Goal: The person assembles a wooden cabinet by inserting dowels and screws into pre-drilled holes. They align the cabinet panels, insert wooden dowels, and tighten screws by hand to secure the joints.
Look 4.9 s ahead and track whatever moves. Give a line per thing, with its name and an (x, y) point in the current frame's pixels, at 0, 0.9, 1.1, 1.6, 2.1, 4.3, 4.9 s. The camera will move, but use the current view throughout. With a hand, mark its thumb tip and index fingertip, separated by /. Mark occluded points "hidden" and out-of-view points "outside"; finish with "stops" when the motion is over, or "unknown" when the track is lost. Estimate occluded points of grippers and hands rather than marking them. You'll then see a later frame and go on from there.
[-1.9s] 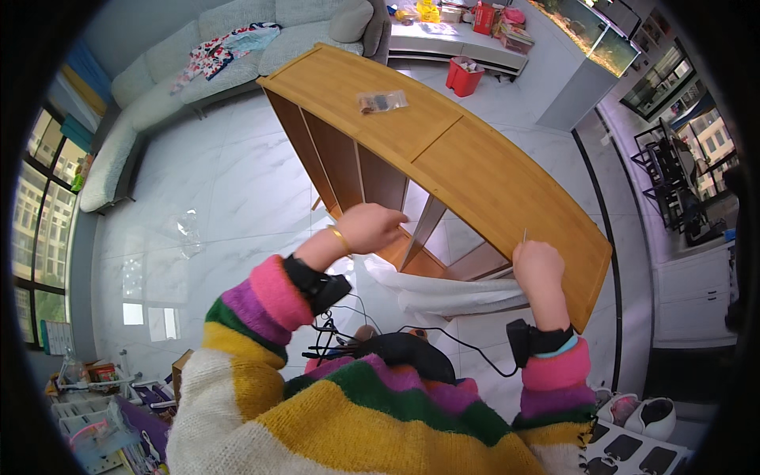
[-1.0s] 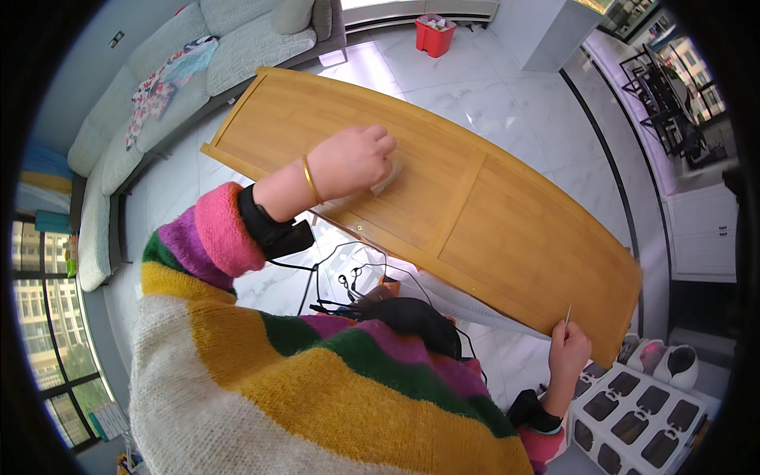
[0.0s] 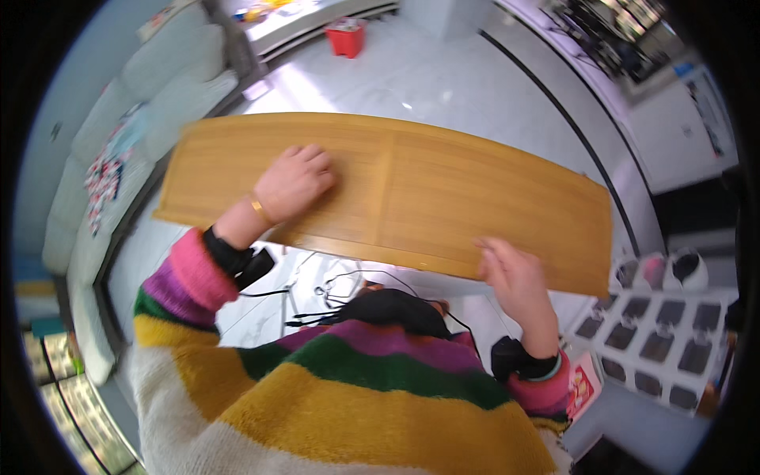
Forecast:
silver hex key: hidden (549, 107) (544, 127) (561, 170) (565, 180) hidden (540, 158)
small screw: hidden hidden hidden (550, 174) (551, 183) hidden (519, 162)
left hand: (321, 187)/(322, 182) (552, 118)/(545, 119) (523, 111)/(506, 123) (497, 158)/(503, 177) (486, 177)/(505, 171) (490, 175)/(506, 174) (494, 178)/(506, 174)
right hand: (490, 253)/(480, 242) (554, 114)/(553, 130) (548, 134)/(549, 150) (555, 170)/(558, 175) (556, 183)/(559, 185) (548, 147)/(552, 154) (533, 161)/(526, 165)

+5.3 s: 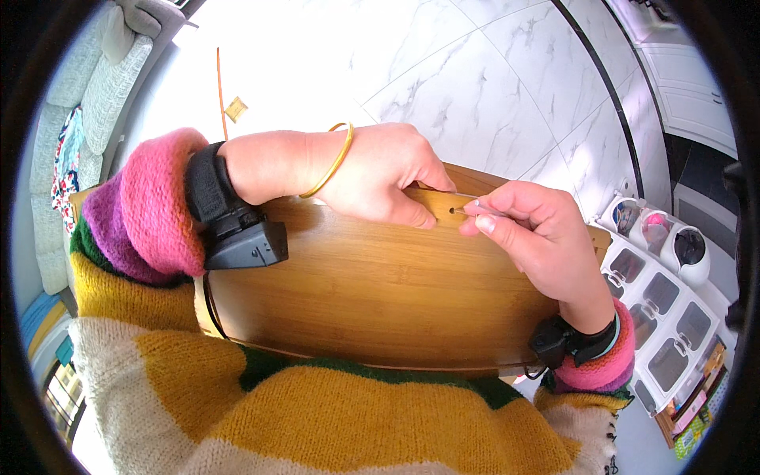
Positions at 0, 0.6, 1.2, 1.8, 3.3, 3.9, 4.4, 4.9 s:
silver hex key: (499, 214) (452, 231) (470, 214) (502, 188) (478, 204) stops
small screw: (458, 210) hidden hidden (471, 208) (470, 199) (472, 199) (481, 199) (479, 197)
left hand: (417, 224)/(444, 208) (421, 223)/(449, 208) (422, 221)/(449, 207) (439, 218)/(456, 205) (439, 207)/(456, 193) (444, 206)/(456, 191) (447, 207)/(453, 191) (450, 202)/(454, 189)
right hand: (482, 223)/(473, 219) (463, 229)/(465, 220) (471, 220)/(474, 218) (519, 201)/(499, 174) (498, 215)/(494, 208) (511, 224)/(499, 202) (517, 223)/(504, 205) (509, 208)/(519, 217)

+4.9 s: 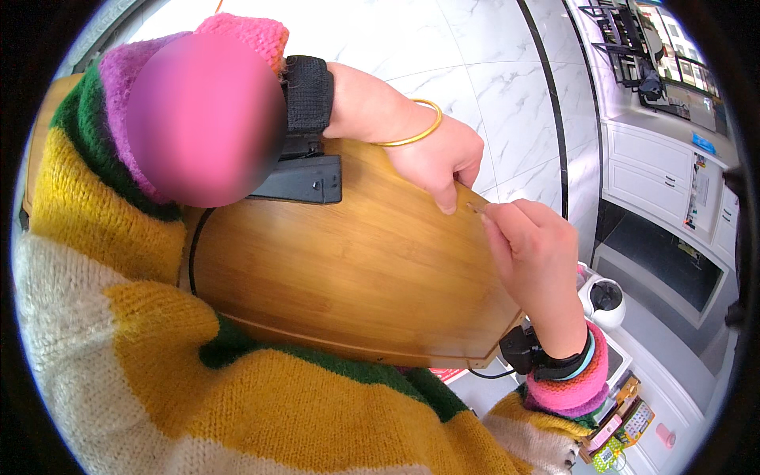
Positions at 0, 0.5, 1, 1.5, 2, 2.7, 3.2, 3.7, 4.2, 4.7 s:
right hand: (497, 222)/(506, 230) (492, 226)/(496, 222) (496, 227)/(501, 222) (494, 224)/(498, 220) (491, 224)/(497, 220) (492, 220)/(498, 219) (493, 221)/(496, 218) (501, 229)/(496, 213) (512, 233)/(499, 211) (503, 214)/(500, 203)

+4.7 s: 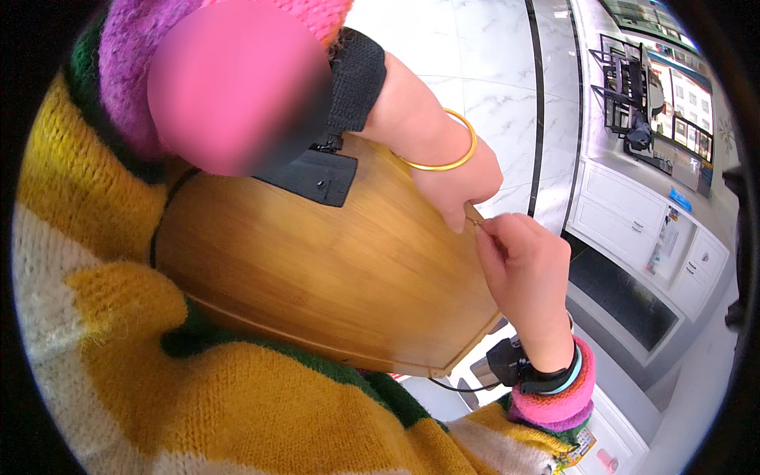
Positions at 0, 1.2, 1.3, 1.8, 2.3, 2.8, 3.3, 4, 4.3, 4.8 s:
silver hex key: (479, 224) (491, 202) (489, 201) (451, 206) (465, 178) (472, 172) (455, 206) (470, 201) (474, 198) (481, 193)
small screw: (473, 221) (465, 203) (462, 199) (456, 194) (452, 182) (457, 184) (453, 185) (454, 181) stops
left hand: (455, 217)/(440, 195) (442, 207)/(442, 186) (439, 201)/(438, 182) (435, 194)/(434, 177) (417, 180)/(430, 176) (419, 179)/(435, 172) (417, 179)/(434, 174) (414, 183)/(436, 175) (403, 175)/(425, 169) (419, 177)/(442, 170)
right hand: (489, 237)/(489, 226) (483, 194)/(500, 175) (484, 201)/(502, 179) (425, 226)/(440, 229) (478, 145)/(481, 154) (492, 171)/(491, 146) (447, 243)/(459, 242) (474, 226)/(484, 236) (428, 191)/(444, 197) (490, 212)/(501, 218)

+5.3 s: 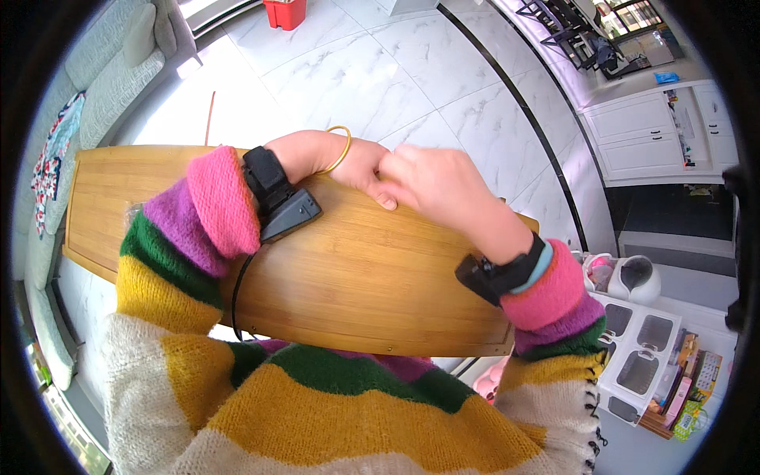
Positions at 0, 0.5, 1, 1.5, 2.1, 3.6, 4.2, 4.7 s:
left hand: (394, 210)/(405, 192) (388, 195)/(365, 178) (387, 199)/(370, 179) (396, 197)/(370, 178) (396, 199)/(370, 180) (395, 201)/(370, 185) (395, 203)/(368, 183) (396, 199)/(363, 181)
right hand: (392, 182)/(406, 177) (458, 188)/(470, 191) (383, 180)/(397, 174) (457, 208)/(469, 209) (411, 144)/(416, 141) (461, 201)/(472, 199) (393, 166)/(404, 163) (456, 199)/(468, 201)

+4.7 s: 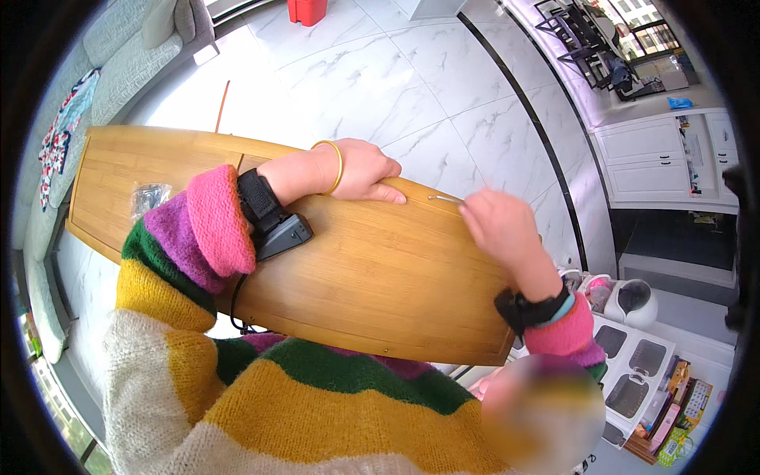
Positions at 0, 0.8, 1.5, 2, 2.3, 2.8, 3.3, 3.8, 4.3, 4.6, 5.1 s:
clear plastic hardware bag: (150, 199) (150, 199) (150, 199) (150, 199) (150, 199) (150, 199) (150, 199) (164, 198) (211, 225) (238, 241) (244, 254)
silver hex key: (448, 198) (427, 228) (446, 168) (443, 191) hidden hidden hidden hidden (256, 238) (312, 244) hidden
left hand: (403, 204)/(373, 183) (407, 205)/(379, 186) (400, 222)/(402, 178) (396, 221)/(393, 178) (396, 219)/(393, 177) (405, 215)/(404, 176) (410, 222)/(409, 182) (152, 192)/(148, 160) (214, 245)/(202, 216) (211, 260)/(208, 221) (224, 258)/(227, 221)
right hand: (461, 209)/(473, 211) (431, 231)/(441, 215) (438, 174)/(440, 163) (447, 200)/(455, 182) (442, 201)/(468, 199) (446, 189)/(464, 209) (456, 198)/(470, 204) (485, 228)/(481, 237) (233, 242)/(222, 217) (278, 241)/(266, 224) (258, 263)/(254, 250)

